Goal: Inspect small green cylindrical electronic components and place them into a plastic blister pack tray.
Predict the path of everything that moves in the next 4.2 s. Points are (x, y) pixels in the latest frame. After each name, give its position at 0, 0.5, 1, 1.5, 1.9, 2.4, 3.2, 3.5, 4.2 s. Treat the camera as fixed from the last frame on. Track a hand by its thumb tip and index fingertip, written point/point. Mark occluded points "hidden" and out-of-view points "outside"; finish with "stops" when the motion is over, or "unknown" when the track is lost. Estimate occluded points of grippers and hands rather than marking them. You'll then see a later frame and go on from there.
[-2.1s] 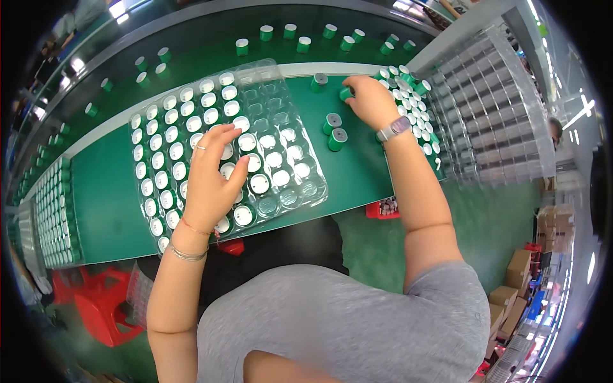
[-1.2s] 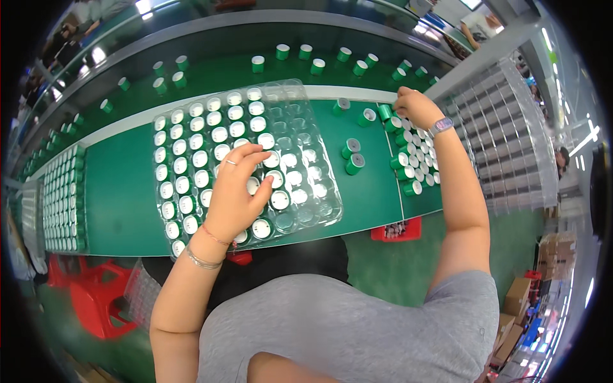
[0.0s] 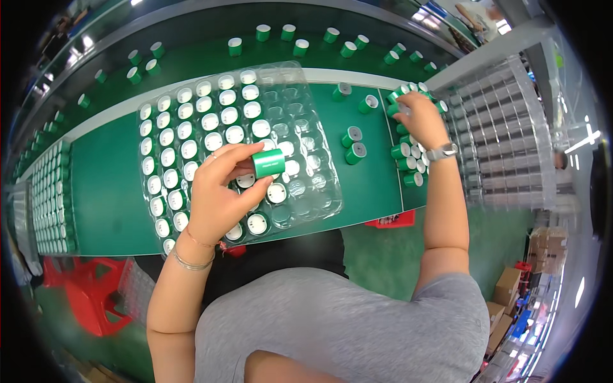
green cylinder with white end: (268, 163) (234, 157) (227, 162) (232, 164) (233, 165) (229, 164) (232, 167) (215, 162) (230, 182)
green cylinder with white end: (403, 108) (266, 140) (261, 154) (266, 149) (265, 154) (262, 154) (263, 154) (268, 143) (259, 170)
left hand: (266, 179)/(262, 146) (239, 176)/(231, 141) (234, 178)/(227, 146) (237, 178)/(232, 149) (237, 177)/(231, 146) (233, 174)/(229, 143) (230, 183)/(222, 149) (229, 174)/(215, 142) (264, 195)/(225, 171)
right hand: (399, 116)/(400, 100) (269, 150)/(257, 126) (266, 172)/(252, 139) (269, 135)/(269, 146) (262, 134)/(271, 154) (262, 155)/(260, 146) (267, 169)/(258, 141) (276, 142)/(256, 132) (267, 192)/(244, 155)

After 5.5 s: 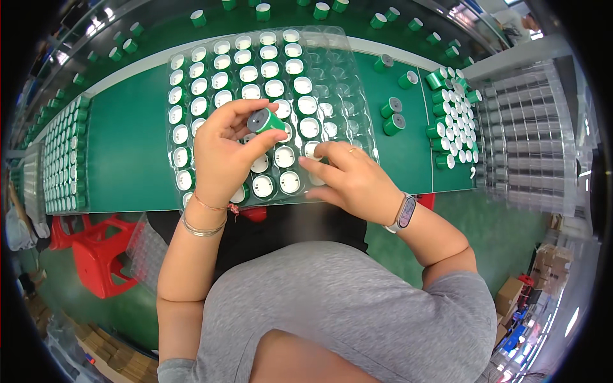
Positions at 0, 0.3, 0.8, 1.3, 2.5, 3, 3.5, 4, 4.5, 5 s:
green cylinder with white end: (266, 124) (275, 129) (328, 32) (308, 41) (312, 36) stops
green cylinder with white end: (392, 14) (392, 14) (392, 14) (392, 14) (287, 102) (277, 113) (278, 118) (278, 112) (273, 111) (266, 120)
green cylinder with white end: (378, 20) (378, 20) (378, 20) (378, 20) (328, 104) (308, 109) (308, 112) (309, 107) (313, 103) (316, 105)
left hand: (282, 135)/(267, 104) (286, 140)/(271, 111) (329, 169)/(339, 117) (334, 185)/(341, 143) (288, 130)/(277, 96) (279, 133)/(273, 99) (274, 112)/(268, 113) (279, 108)/(274, 108) (280, 127)/(271, 90) (289, 136)/(279, 99)
right hand: (316, 200)/(305, 163) (310, 210)/(305, 148) (324, 36)/(330, 22) (310, 41)/(315, 27) (304, 113)/(293, 99) (313, 126)/(298, 95) (310, 111)/(298, 104) (308, 110)/(300, 101) (314, 117)/(298, 85) (328, 107)/(306, 88)

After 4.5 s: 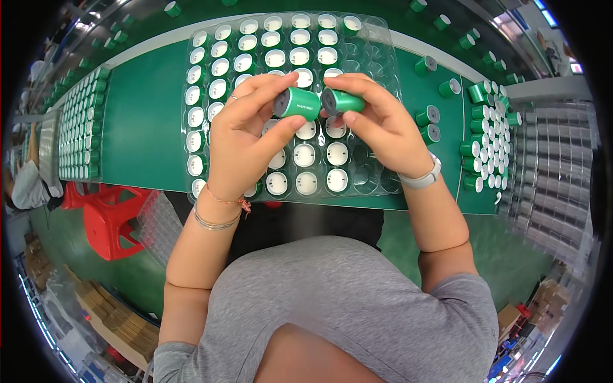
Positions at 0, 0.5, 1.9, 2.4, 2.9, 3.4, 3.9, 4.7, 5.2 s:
green cylinder with white end: (298, 103) (287, 110) (307, 112) (297, 103) (296, 91) (356, 42) (359, 57) stops
green cylinder with white end: (343, 101) (346, 104) (345, 100) (353, 40) stops
green cylinder with grey end: outside outside outside outside outside outside outside (289, 84) (293, 99)
green cylinder with white end: (418, 5) (418, 5) (418, 5) (418, 5) (418, 5) (418, 5) (395, 25) (349, 70) (335, 86)
left hand: (303, 123)/(297, 81) (312, 134)/(306, 91) (319, 140)/(315, 96) (305, 121)/(295, 87) (301, 118)/(294, 85) (232, 76)/(233, 58) (233, 5)/outside (292, 84)/(286, 60) (302, 104)/(283, 82)
right hand: (342, 116)/(328, 78) (360, 108)/(337, 83) (337, 129)/(329, 84) (356, 49)/(349, 24) (320, 90)/(306, 73) (358, 55)/(354, 40) outside (337, 98)/(327, 61) (332, 120)/(331, 82)

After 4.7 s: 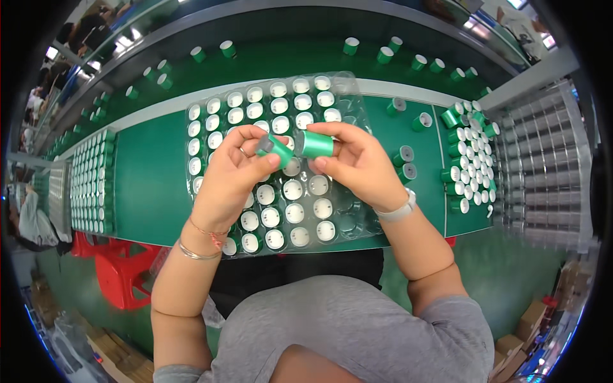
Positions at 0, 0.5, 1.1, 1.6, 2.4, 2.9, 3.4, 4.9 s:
green cylinder with grey end: (275, 151) (275, 162) (272, 161) (274, 161) (276, 162) (275, 161) (281, 153) (286, 165)
green cylinder with white end: (314, 145) (308, 160) (312, 155) (308, 161) (310, 163) (309, 161) (317, 147) (322, 151)
left hand: (275, 156)/(269, 132) (285, 173)/(268, 153) (283, 176)/(263, 153) (286, 177)/(263, 153) (287, 174)/(268, 153) (285, 166)/(271, 152) (286, 171)/(279, 136) (293, 183)/(287, 134)
right hand: (313, 163)/(302, 130) (313, 181)/(307, 149) (316, 180)/(310, 146) (313, 179)/(314, 134) (310, 180)/(299, 164) (309, 181)/(324, 161) (320, 168)/(320, 137) (320, 174)/(321, 129)

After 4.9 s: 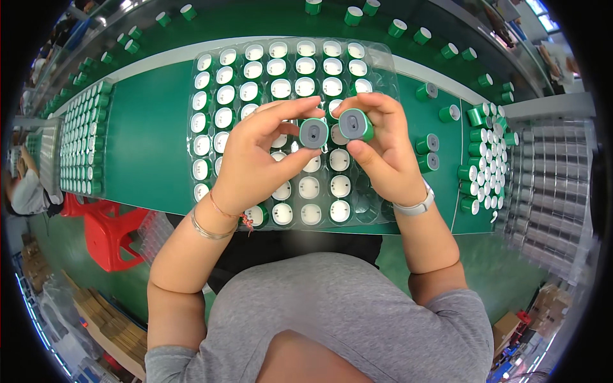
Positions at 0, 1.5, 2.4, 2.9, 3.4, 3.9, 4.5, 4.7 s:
green cylinder with grey end: (313, 133) (314, 140) (308, 138) (317, 142) (431, 120) (448, 106) (469, 147) (443, 152)
green cylinder with white end: (355, 124) (359, 118) (362, 113) stops
left hand: (312, 154)/(315, 98) (304, 145)/(318, 127) (312, 147)/(319, 99) (318, 156)/(323, 111) (305, 141)/(314, 108) (308, 145)/(317, 125) (308, 150)/(317, 136) (311, 152)/(318, 139)
right hand: (345, 148)/(356, 99) (354, 137)/(355, 97) (371, 128)/(361, 94) (325, 142)/(310, 118) (411, 124)/(428, 102) (443, 111)/(446, 97) (467, 153)/(474, 128) (437, 159)/(445, 137)

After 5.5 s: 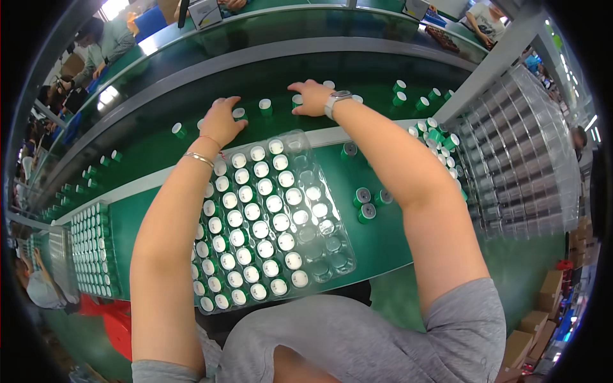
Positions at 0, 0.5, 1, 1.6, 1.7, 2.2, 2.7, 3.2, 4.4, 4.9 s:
green cylinder with white end: (239, 116) (234, 149) (232, 207) (238, 212) (238, 213) (240, 215) (245, 218) (247, 216) (242, 218) hidden
green cylinder with white end: (298, 101) (291, 133) (252, 203) (252, 206) (253, 211) (257, 212) (261, 217) (257, 222) (247, 221) (247, 222)
left hand: (239, 119)/(237, 96) (226, 139)/(243, 140) (229, 206)/(237, 184) (251, 227)/(233, 196) (252, 228)/(235, 198) (255, 231)/(237, 198) (246, 200)/(243, 215) (247, 195)/(251, 211) (254, 226)/(237, 183) unknown
right hand: (297, 110)/(293, 94) (289, 147)/(282, 124) (269, 203)/(259, 173) (276, 215)/(265, 181) (275, 220)/(264, 177) (273, 221)/(261, 178) (267, 213)/(263, 203) (267, 208)/(263, 198) (270, 219)/(260, 185) (271, 221)/(260, 190)

